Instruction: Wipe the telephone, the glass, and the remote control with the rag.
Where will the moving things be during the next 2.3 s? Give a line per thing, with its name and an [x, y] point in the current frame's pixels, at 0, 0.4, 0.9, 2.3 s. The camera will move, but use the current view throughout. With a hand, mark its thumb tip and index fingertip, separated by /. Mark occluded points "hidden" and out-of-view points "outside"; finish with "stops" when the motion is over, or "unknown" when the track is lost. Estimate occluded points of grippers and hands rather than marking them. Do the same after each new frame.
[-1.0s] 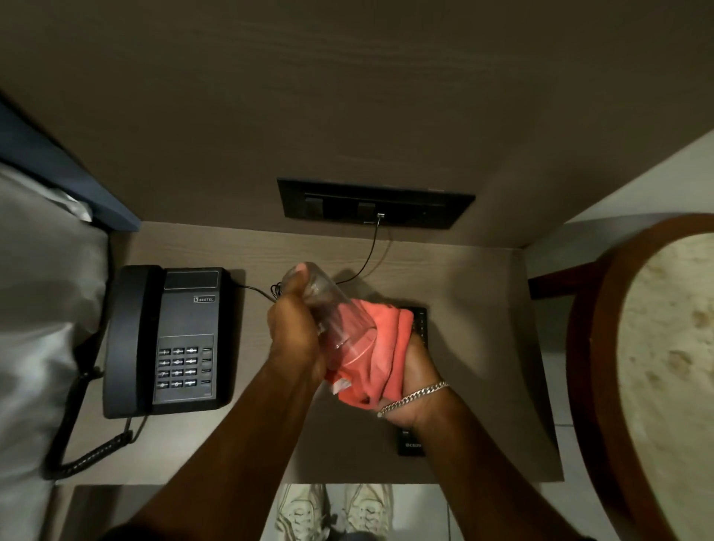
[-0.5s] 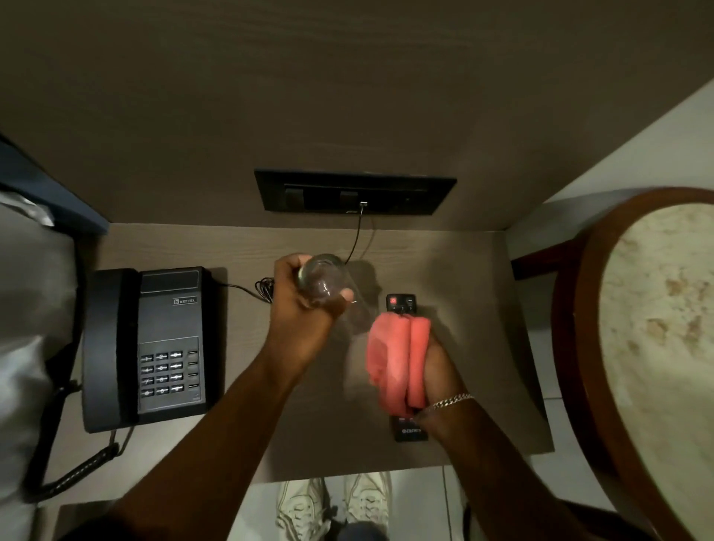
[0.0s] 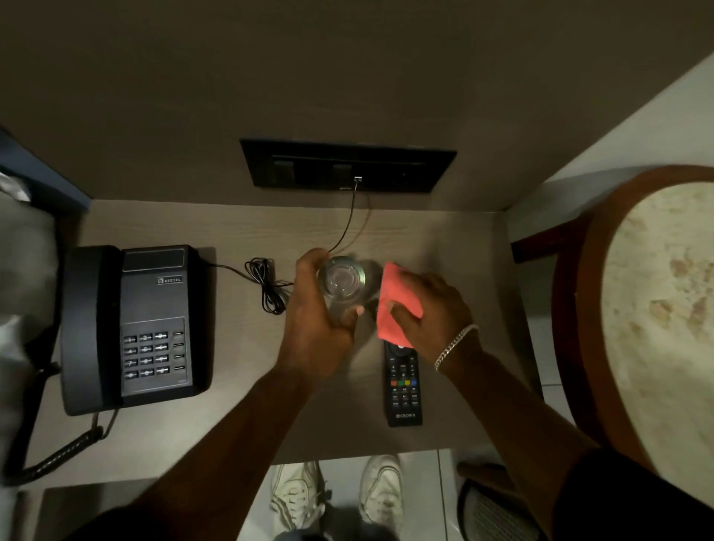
coral pink rag: [396, 305] [396, 306] [430, 315] [414, 407]
left hand: [359, 313]/[323, 256] [432, 422]/[394, 362] [431, 411]/[396, 359] [424, 326]/[423, 289]
right hand: [394, 307]/[401, 276] [401, 305]/[395, 276] [435, 302]/[413, 278] [423, 403]/[419, 375]

